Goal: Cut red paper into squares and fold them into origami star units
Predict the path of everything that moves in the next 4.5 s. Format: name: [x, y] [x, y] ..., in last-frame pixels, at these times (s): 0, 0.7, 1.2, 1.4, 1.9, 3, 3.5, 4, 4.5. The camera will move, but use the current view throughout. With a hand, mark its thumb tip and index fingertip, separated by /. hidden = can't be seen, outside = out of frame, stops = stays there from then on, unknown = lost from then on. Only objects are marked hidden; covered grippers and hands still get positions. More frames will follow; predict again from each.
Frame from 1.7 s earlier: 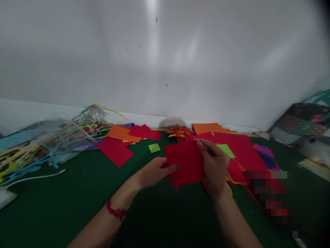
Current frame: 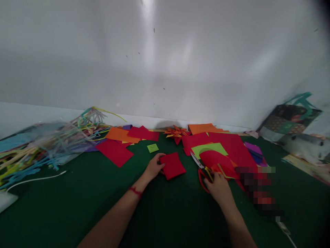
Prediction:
folded red paper sheet: [172, 166] [173, 167] [172, 168] [171, 169] [164, 179] [173, 161] [162, 191] [170, 190] [190, 156]
scissors with red and yellow handles: [205, 171] [207, 167] [188, 154] [181, 156] [188, 154] [198, 152] [196, 155] [176, 163] [210, 156]
left hand: [166, 164]/[166, 156] [164, 164]/[163, 158] [162, 162]/[163, 158] [162, 158]/[163, 158] [163, 170]/[167, 161] [158, 157]/[160, 157] [151, 163]/[152, 164] [158, 151]/[161, 152] [171, 165]/[173, 167]
right hand: [208, 178]/[212, 173] [197, 166]/[195, 172] [183, 158]/[183, 162] [177, 163]/[178, 162] [180, 163]/[182, 163] [189, 157]/[192, 156] [191, 155]/[189, 161] [172, 173]/[171, 171] [199, 157]/[199, 155]

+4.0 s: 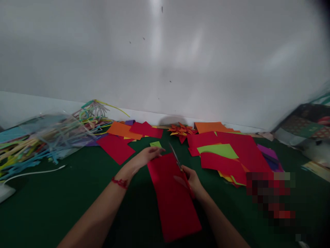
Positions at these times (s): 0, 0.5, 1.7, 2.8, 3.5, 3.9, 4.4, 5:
folded red paper sheet: [173, 196] [197, 157] [168, 131] [174, 126] [181, 134] stops
scissors with red and yellow handles: [182, 170] [222, 164] [192, 163] [189, 173] stops
left hand: [161, 151]/[164, 151] [174, 166]/[177, 169] [152, 137]/[151, 143] [157, 131]/[156, 136] [164, 138]/[163, 146] stops
right hand: [176, 176]/[175, 173] [207, 160]/[207, 157] [186, 163]/[182, 167] [185, 170]/[178, 180] stops

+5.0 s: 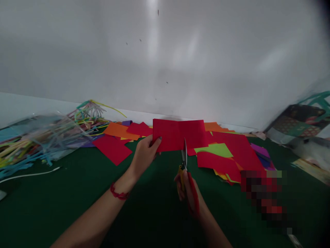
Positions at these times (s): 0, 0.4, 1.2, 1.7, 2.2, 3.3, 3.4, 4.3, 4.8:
folded red paper sheet: [179, 135] [180, 135] [180, 135] [180, 135] [180, 135] [180, 135] [180, 135] [177, 134] [183, 141]

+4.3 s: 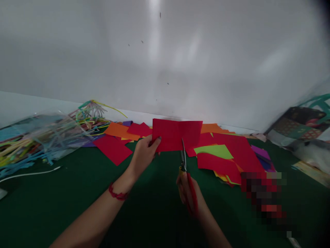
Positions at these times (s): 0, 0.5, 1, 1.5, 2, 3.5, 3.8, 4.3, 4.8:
folded red paper sheet: [177, 135] [184, 142] [184, 146] [185, 146] [188, 148] [185, 147] [183, 147] [180, 147] [182, 151]
left hand: [162, 139]/[160, 146] [167, 144]/[163, 151] [168, 150]/[164, 158] [168, 149]/[165, 158] [169, 152]/[165, 160] [171, 151]/[165, 160] [171, 151]/[166, 160] [171, 151]/[166, 159] [172, 155]/[167, 164]
right hand: [183, 173]/[177, 184] [185, 172]/[176, 181] [186, 170]/[176, 180] [187, 171]/[178, 183] [187, 170]/[177, 175] [187, 170]/[179, 181] [186, 171]/[179, 183] [186, 170]/[181, 183] [189, 170]/[180, 180]

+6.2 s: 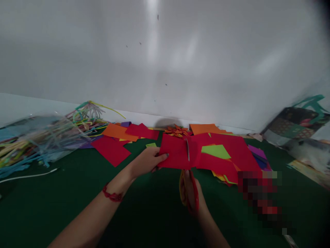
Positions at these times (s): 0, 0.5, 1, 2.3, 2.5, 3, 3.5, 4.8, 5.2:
folded red paper sheet: [178, 152] [177, 152] [174, 153] [167, 159] [172, 173] [180, 164] [174, 167] [179, 160] [179, 166]
scissors with red and yellow handles: [189, 172] [188, 172] hidden [200, 172] [209, 180] stops
left hand: [170, 155]/[164, 163] [169, 155]/[162, 163] [170, 155]/[166, 162] [163, 161]/[163, 160] [166, 171]/[166, 170] [163, 162]/[164, 163] unknown

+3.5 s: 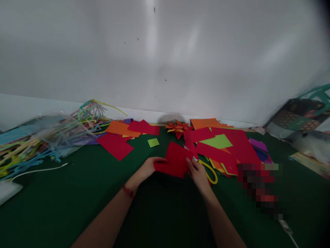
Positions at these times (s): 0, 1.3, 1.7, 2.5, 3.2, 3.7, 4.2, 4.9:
folded red paper sheet: [174, 161] [180, 154] [180, 159] [177, 155] [174, 141] [167, 112] [167, 118] [177, 126]
scissors with red and yellow handles: [204, 167] [204, 167] [204, 167] [201, 170] [199, 164] [185, 156] [174, 161] [188, 155]
right hand: [186, 160]/[186, 167] [186, 160]/[187, 158] [194, 159]/[192, 161] [202, 164]/[204, 159] [198, 168]/[200, 161] [181, 159]/[181, 162] [168, 167]/[171, 170] [181, 159]/[176, 168]

